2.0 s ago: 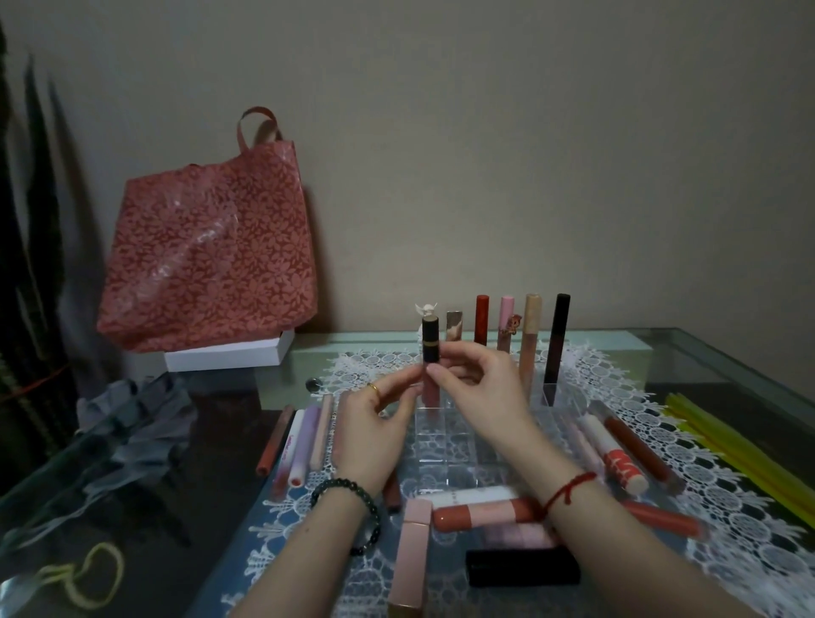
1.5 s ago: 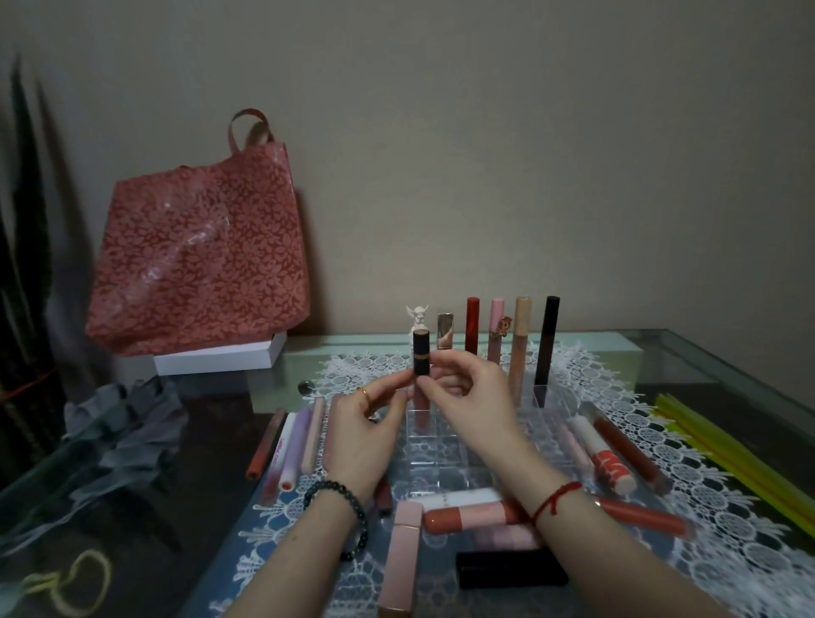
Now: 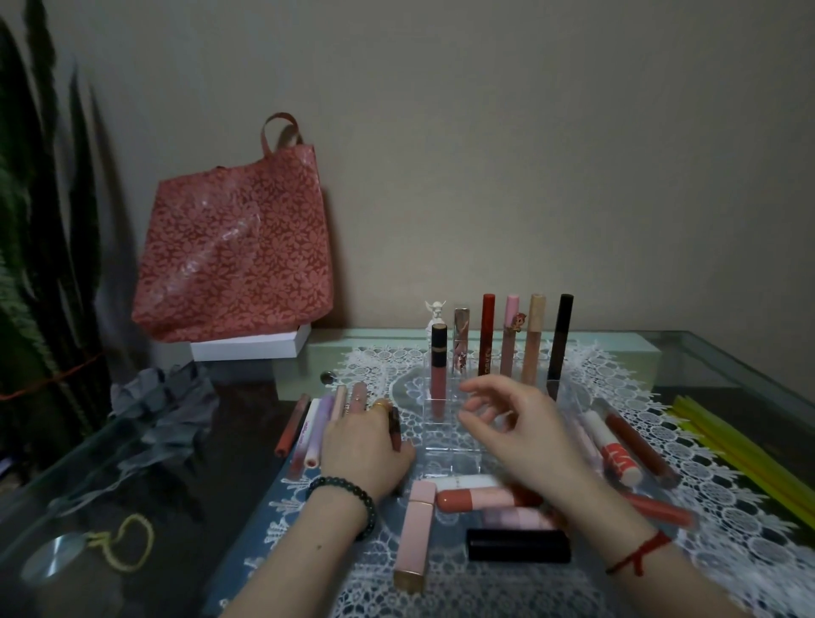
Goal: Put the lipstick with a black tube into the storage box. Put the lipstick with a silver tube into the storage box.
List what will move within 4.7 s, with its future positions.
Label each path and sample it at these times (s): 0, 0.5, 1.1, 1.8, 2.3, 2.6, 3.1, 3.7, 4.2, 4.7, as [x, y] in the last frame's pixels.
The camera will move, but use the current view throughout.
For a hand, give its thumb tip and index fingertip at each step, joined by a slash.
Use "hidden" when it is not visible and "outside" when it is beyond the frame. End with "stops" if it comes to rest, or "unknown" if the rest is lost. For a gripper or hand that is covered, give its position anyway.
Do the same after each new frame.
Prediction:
reddish lip gloss with black cap: [395, 433] [387, 342] [460, 380] [490, 341] [468, 365] stops
red lip gloss with silver cap: [652, 508] [652, 508] [652, 508] [652, 508] [652, 508] [652, 508] [652, 508] [652, 508] [642, 504] [625, 501]
left hand: [409, 433]/[391, 412] [392, 353]/[387, 333] [462, 397]/[466, 365] [423, 384]/[416, 356] [428, 410]/[423, 385] stops
right hand: [456, 413]/[453, 383] [466, 400]/[458, 368] [457, 392]/[461, 366] [482, 339]/[499, 318] [462, 363]/[474, 344] [457, 368]/[470, 350] [460, 369]/[475, 348] [544, 387]/[545, 352] [616, 495]/[595, 474] [602, 487]/[597, 482]

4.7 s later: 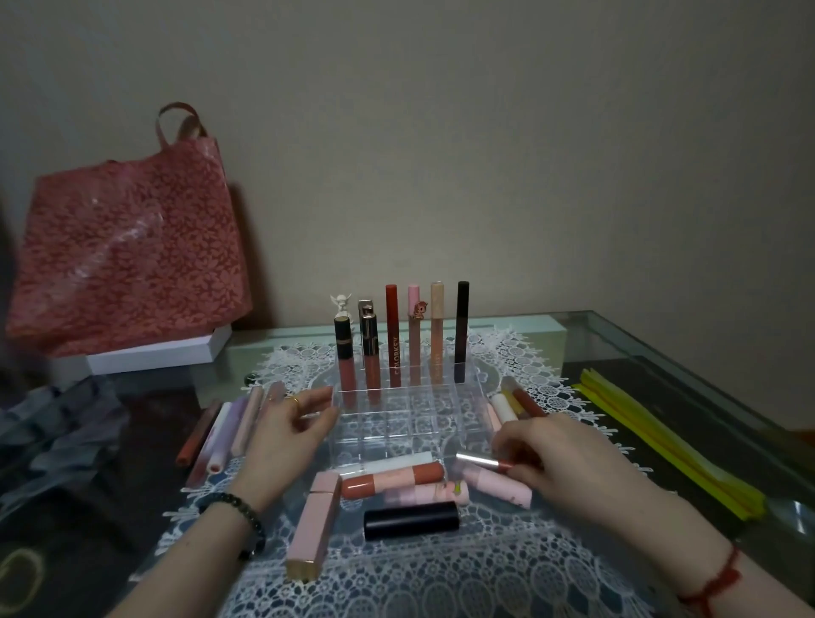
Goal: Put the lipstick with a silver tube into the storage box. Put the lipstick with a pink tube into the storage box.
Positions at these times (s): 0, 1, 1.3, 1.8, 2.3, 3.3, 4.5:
red lip gloss with silver cap: [499, 465] [392, 320] [396, 343] [389, 360] stops
left hand: [336, 401]/[334, 379] [339, 403]/[337, 380] [339, 402]/[334, 379] [338, 400]/[335, 378] [339, 401]/[337, 377] [259, 414]/[239, 409] [275, 445]/[256, 382]
right hand: [490, 456]/[487, 452] [392, 322]/[397, 287] [394, 344]/[404, 314] [387, 364]/[392, 336] [387, 367]/[394, 331] [269, 366]/[266, 341] [253, 355]/[250, 320]

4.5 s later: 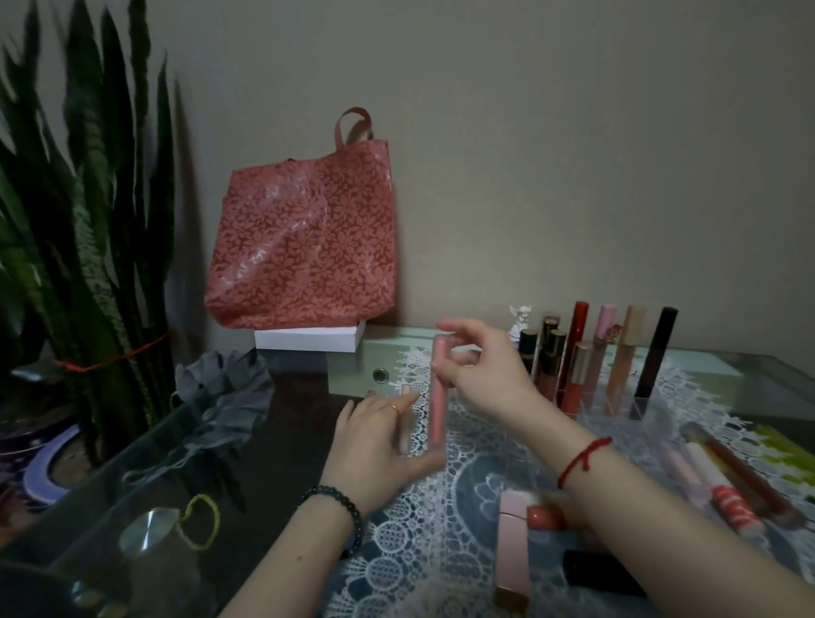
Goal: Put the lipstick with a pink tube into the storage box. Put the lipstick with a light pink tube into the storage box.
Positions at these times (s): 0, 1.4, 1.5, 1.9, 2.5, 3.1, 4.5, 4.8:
pink lipstick tube: [438, 390] [633, 360] [626, 369] [612, 383] stops
left hand: [454, 453]/[426, 383] [539, 431]/[506, 375] [547, 439]/[504, 383] [551, 456]/[508, 392] [551, 454]/[507, 393] [551, 454]/[507, 394] [415, 454]/[392, 397] [412, 449]/[388, 394]
right hand: [433, 356]/[430, 320] [619, 352]/[644, 309] [613, 362]/[637, 319] [600, 379]/[616, 336] [595, 389]/[604, 344] [594, 395]/[606, 345] [402, 391]/[401, 364] [396, 388]/[392, 368]

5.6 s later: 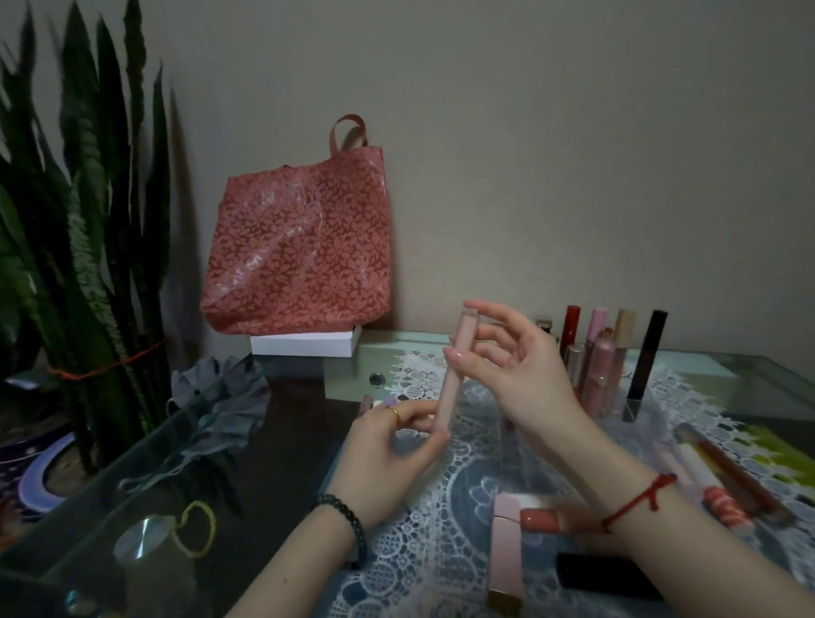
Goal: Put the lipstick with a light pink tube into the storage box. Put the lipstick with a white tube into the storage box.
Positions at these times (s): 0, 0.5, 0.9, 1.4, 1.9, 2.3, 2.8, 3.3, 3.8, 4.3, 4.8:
light pink slim lipstick tube: [456, 370] [584, 343] [665, 349] [625, 380] [623, 385] stops
left hand: [452, 433]/[458, 413] [554, 411]/[555, 383] [526, 433]/[496, 380] [526, 445]/[495, 393] [525, 443]/[496, 392] [525, 443]/[496, 392] [525, 444]/[495, 393] [525, 444]/[496, 393] [466, 407]/[441, 358] [379, 455]/[354, 385] [385, 481]/[375, 405]
right hand: [444, 353]/[458, 304] [559, 356]/[580, 324] [643, 356]/[662, 319] [610, 389]/[616, 359] [613, 385]/[618, 353] [613, 385]/[620, 352] [619, 386]/[627, 349] [623, 386]/[627, 350] [669, 327]/[686, 287] [393, 386]/[388, 354] [359, 409]/[381, 417]

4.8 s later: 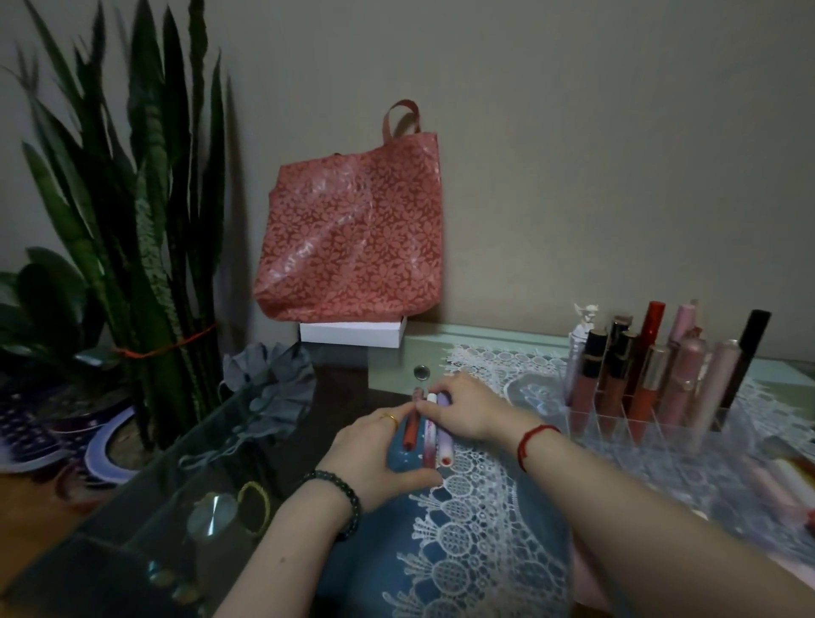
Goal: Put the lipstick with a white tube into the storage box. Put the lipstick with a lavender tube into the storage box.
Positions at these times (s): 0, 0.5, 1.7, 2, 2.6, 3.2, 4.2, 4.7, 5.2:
lip gloss with white cap: [430, 428] [461, 400] [811, 339] [792, 372] [761, 397] [758, 397] [752, 392] stops
lavender lipstick tube: [444, 433] [444, 433] [444, 433] [444, 433] [444, 433] [444, 433] [444, 433] [446, 428] [455, 413]
left hand: [447, 477]/[434, 398] [483, 482]/[453, 384] [618, 402]/[594, 348] [625, 444]/[568, 369] [633, 472]/[573, 386] [617, 466]/[566, 387] [474, 428]/[433, 369] [466, 470]/[433, 385] [476, 473]/[444, 389]
right hand: [413, 402]/[434, 410] [447, 378]/[452, 345] [765, 339]/outside [766, 367]/[797, 325] [738, 398]/[756, 360] [737, 405]/[758, 366] [537, 388]/[530, 350] [433, 401]/[440, 374] [445, 388]/[444, 363]

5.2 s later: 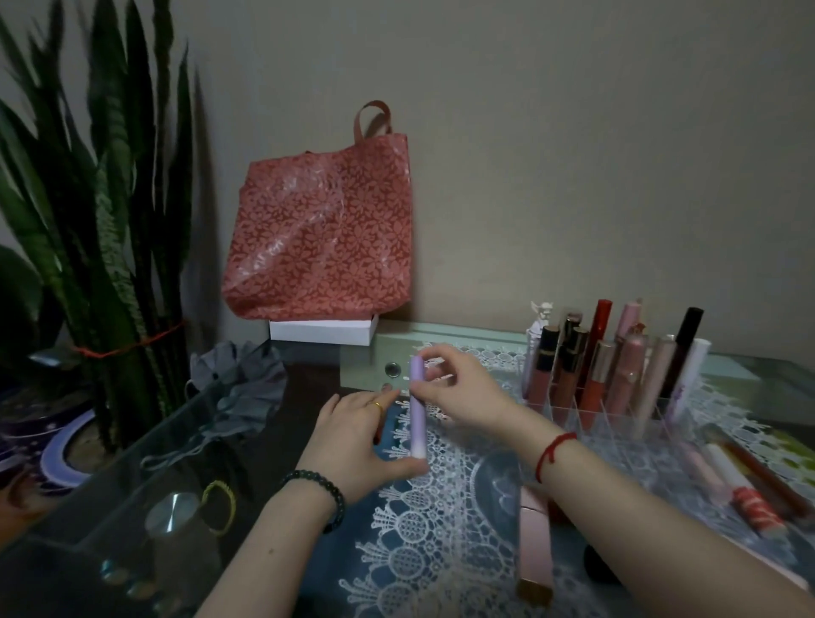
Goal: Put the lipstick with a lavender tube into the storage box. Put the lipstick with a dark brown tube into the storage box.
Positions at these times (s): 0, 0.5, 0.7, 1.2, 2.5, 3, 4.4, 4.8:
lavender lipstick tube: [418, 406] [532, 368] [566, 363] [557, 390] [544, 402] stops
dark brown lip gloss with frosted cap: [758, 471] [758, 471] [758, 471] [758, 471] [758, 471] [758, 471] [801, 394] [651, 360]
left hand: [436, 463]/[409, 384] [525, 442]/[531, 378] [552, 407]/[568, 371] [539, 409]/[558, 384] [534, 411]/[551, 382] [539, 423]/[547, 388] [539, 427]/[548, 393] [536, 426]/[540, 391]
right hand: [409, 383]/[409, 359] [529, 358]/[545, 311] [566, 357]/[596, 311] [551, 383]/[566, 336] [563, 389]/[577, 345] [757, 389]/[763, 364] [796, 408]/[794, 372] [629, 374]/[642, 349]

